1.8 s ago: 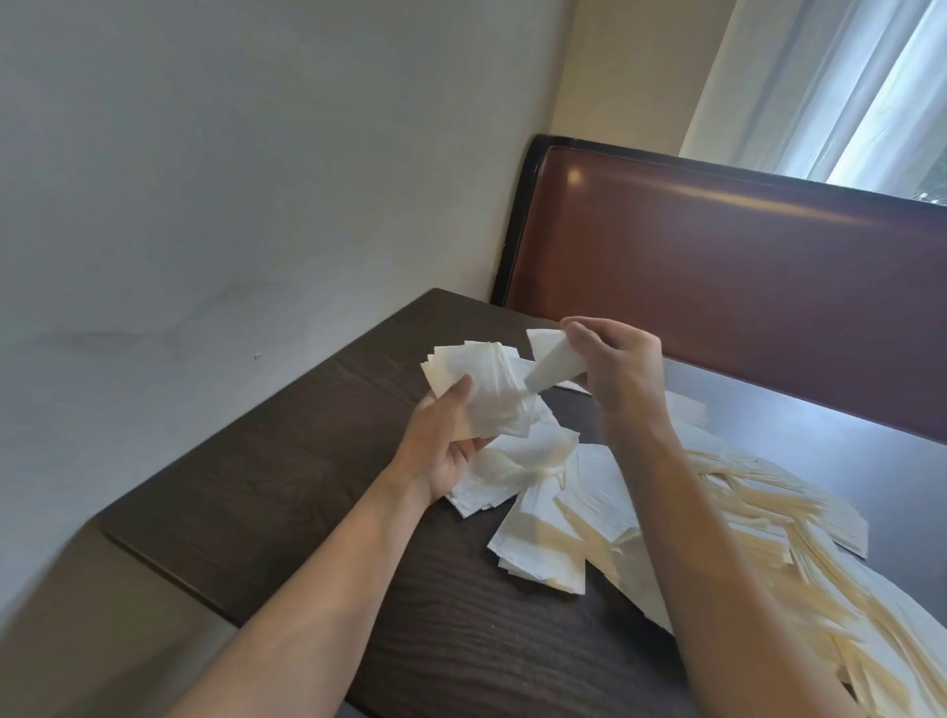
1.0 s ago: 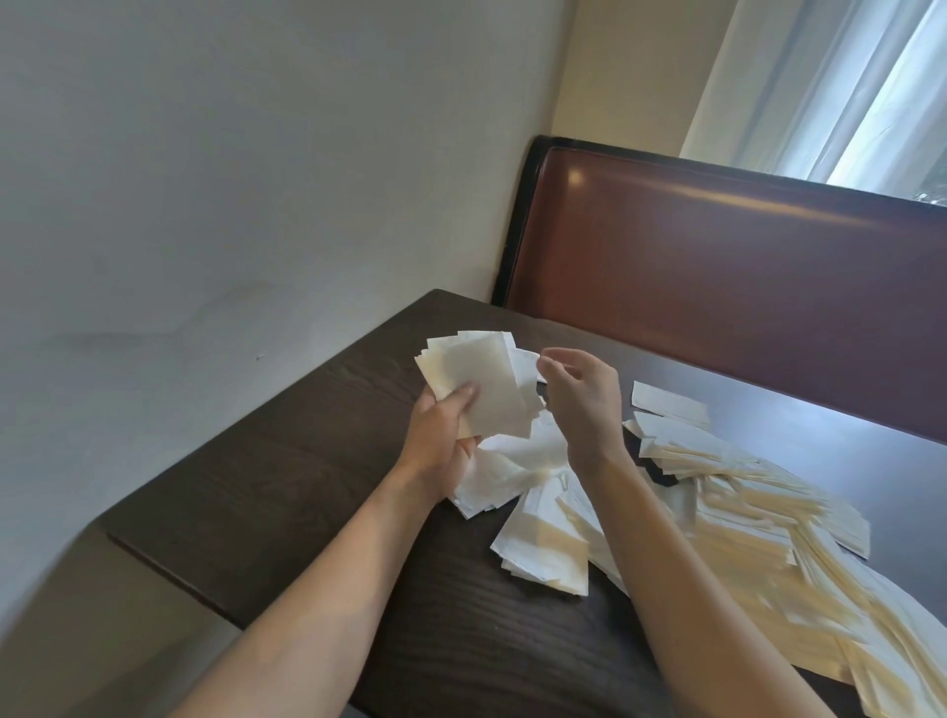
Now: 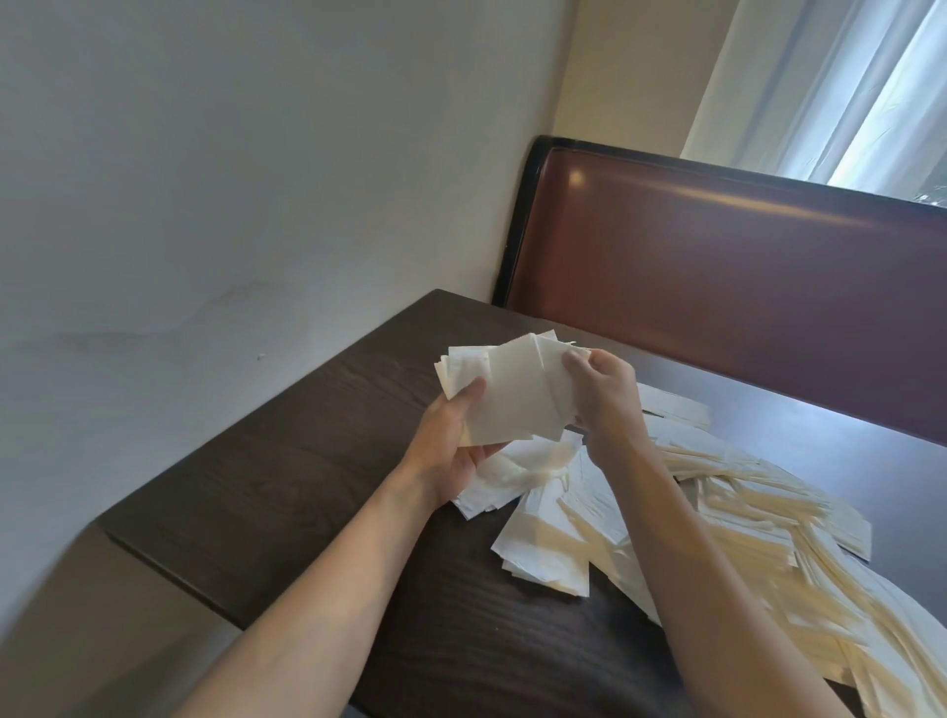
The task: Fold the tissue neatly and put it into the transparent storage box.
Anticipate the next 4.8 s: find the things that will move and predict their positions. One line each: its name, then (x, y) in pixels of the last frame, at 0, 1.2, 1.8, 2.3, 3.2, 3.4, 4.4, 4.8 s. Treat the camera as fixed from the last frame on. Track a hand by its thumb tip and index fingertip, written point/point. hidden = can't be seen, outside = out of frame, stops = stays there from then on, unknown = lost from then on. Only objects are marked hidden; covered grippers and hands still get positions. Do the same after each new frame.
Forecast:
stack of white tissues: (507, 388) (505, 390) (511, 402) (517, 423) (521, 419) (488, 395) (482, 394) (494, 394)
left hand: (486, 378)/(497, 378) (468, 363)/(507, 372) (480, 372)/(524, 389) (483, 371)/(538, 392) (519, 397)/(539, 404) (490, 391)/(499, 384) (465, 370)/(495, 370) (496, 384)/(509, 389)
right hand: (569, 351)/(561, 368) (533, 358)/(534, 377) (534, 357)/(530, 352) (528, 384)/(526, 372) (538, 366)/(538, 349) (558, 351)/(556, 348) (551, 347)/(545, 345) (505, 403)/(506, 386)

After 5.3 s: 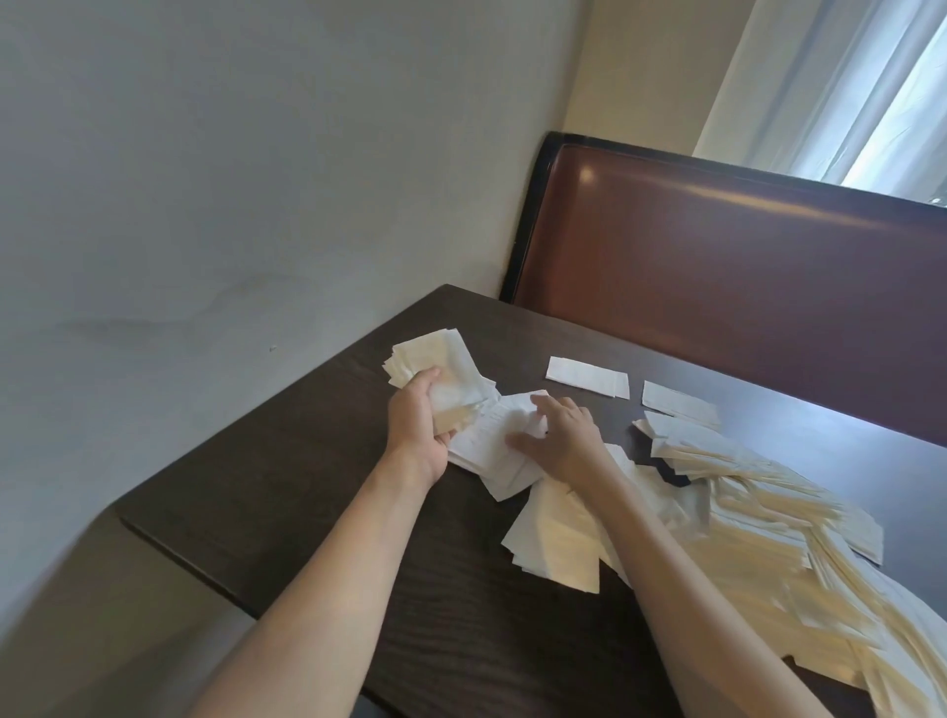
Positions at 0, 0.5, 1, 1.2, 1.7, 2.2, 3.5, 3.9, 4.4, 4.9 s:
stack of white tissues: (441, 378) (447, 380) (474, 389) (516, 398) (496, 396) (505, 398) (530, 419) (520, 406) (464, 381) (466, 382)
white folded tissue: (503, 432) (511, 428) (554, 364) (533, 395) (584, 367) (514, 396) hidden hidden hidden hidden
white folded tissue: hidden hidden hidden hidden (558, 416) (558, 416) (558, 416) (558, 416) (514, 433) (540, 401)
left hand: (444, 365)/(443, 360) (449, 371)/(449, 368) (466, 358)/(491, 365) (478, 354)/(526, 368) (498, 382)/(508, 385) (509, 394)/(513, 390) (529, 393)/(550, 409) (520, 400)/(528, 398) (463, 371)/(464, 366) (466, 373)/(470, 366)
right hand: (507, 431)/(531, 398) (539, 399)/(541, 418) (574, 333)/(564, 337) (550, 357)/(545, 359) (602, 339)/(612, 374) (559, 362)/(544, 363) (552, 366)/(544, 366) (562, 361)/(551, 352) (535, 416)/(535, 429) (554, 398)/(564, 418)

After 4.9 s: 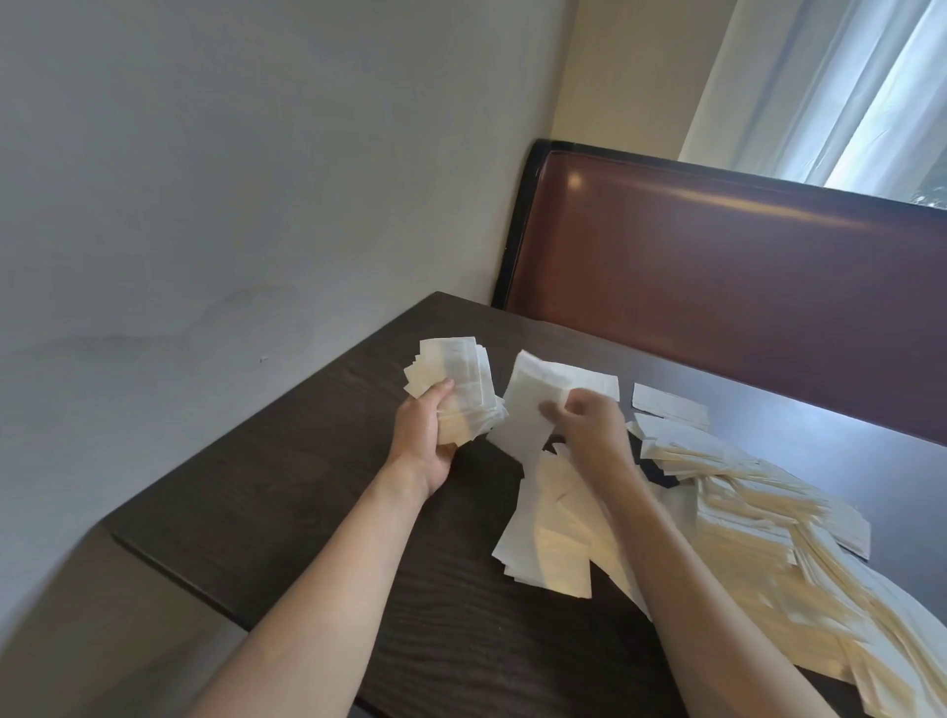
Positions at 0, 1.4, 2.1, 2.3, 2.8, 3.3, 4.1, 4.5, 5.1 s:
stack of white tissues: (456, 388) (604, 484) outside outside outside outside outside outside outside
left hand: (456, 379)/(460, 372) (610, 485)/(604, 447) outside outside outside (899, 680)/(919, 663) outside/(928, 662) outside outside
right hand: (543, 402)/(555, 422) (619, 473)/(620, 443) outside outside outside outside outside outside outside

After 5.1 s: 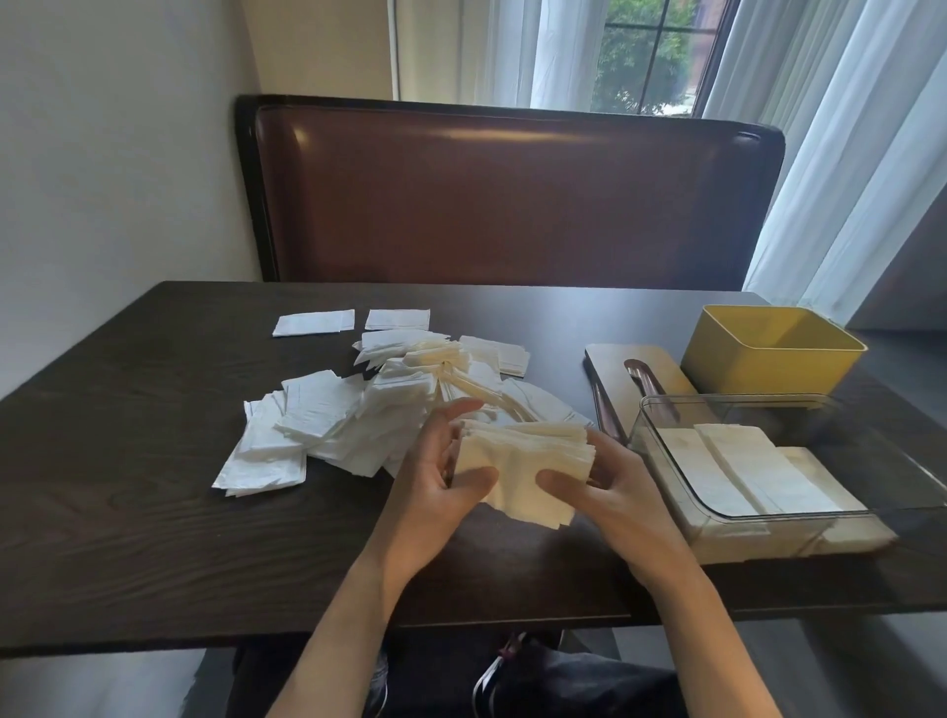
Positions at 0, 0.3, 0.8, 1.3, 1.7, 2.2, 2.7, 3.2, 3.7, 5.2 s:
stack of white tissues: (525, 469) (526, 470) (516, 474) (520, 485) (516, 486) (514, 490) (524, 505) (531, 477) (512, 455) (557, 463)
left hand: (494, 474)/(485, 404) (495, 471)/(498, 425) (477, 440)/(475, 428) (479, 436)/(482, 418) (462, 426)/(490, 415) (477, 427)/(491, 412) (476, 424)/(504, 440) (532, 446)/(489, 392) (526, 435)/(502, 407) (559, 471)/(549, 444)
right hand: (537, 479)/(541, 438) (533, 459)/(554, 424) (537, 428)/(549, 434) (545, 431)/(543, 427) (547, 422)/(533, 422) (542, 431)/(527, 422) (559, 426)/(529, 458) (576, 412)/(542, 447) (524, 467)/(526, 426) (621, 403)/(574, 421)

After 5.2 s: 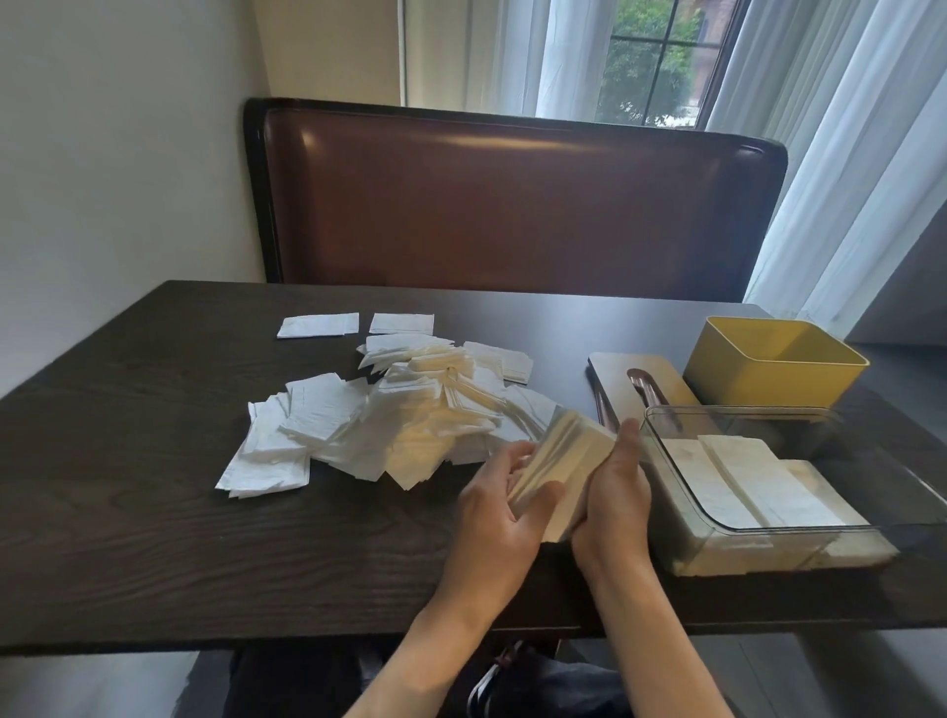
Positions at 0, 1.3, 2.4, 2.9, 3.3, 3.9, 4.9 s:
stack of white tissues: (562, 471) (534, 487) (556, 504) (553, 481) (543, 477) (552, 486) (751, 420)
left hand: (564, 479)/(554, 452) (529, 492)/(520, 449) (525, 445)/(535, 482) (541, 493)/(530, 433) (522, 459)/(519, 438) (515, 433)/(523, 429) (756, 383)/(721, 370)
right hand: (627, 412)/(580, 429) (575, 438)/(557, 462) (630, 435)/(587, 472) (627, 415)/(592, 453) (572, 435)/(562, 438) (598, 452)/(572, 440) (754, 321)/(743, 369)

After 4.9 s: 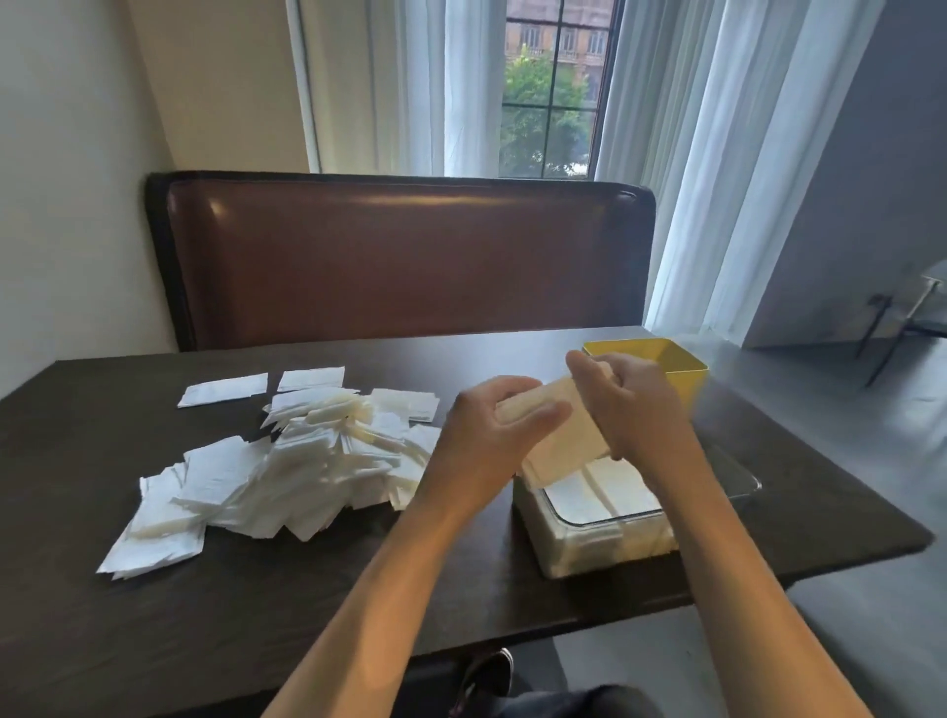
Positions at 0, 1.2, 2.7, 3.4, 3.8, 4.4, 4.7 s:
stack of white tissues: (562, 429) (681, 439) (670, 471) stops
left hand: (568, 398)/(553, 391) (690, 444)/(660, 428) (675, 401)/(664, 435) (571, 332)/(615, 367) (380, 350)/(437, 372) (279, 358)/(324, 372) (246, 345)/(298, 364)
right hand: (570, 348)/(570, 387) (729, 394)/(689, 424) (737, 388)/(697, 408) (699, 357)/(648, 372) (476, 366)/(450, 372) (367, 389)/(369, 402) (344, 361)/(347, 394)

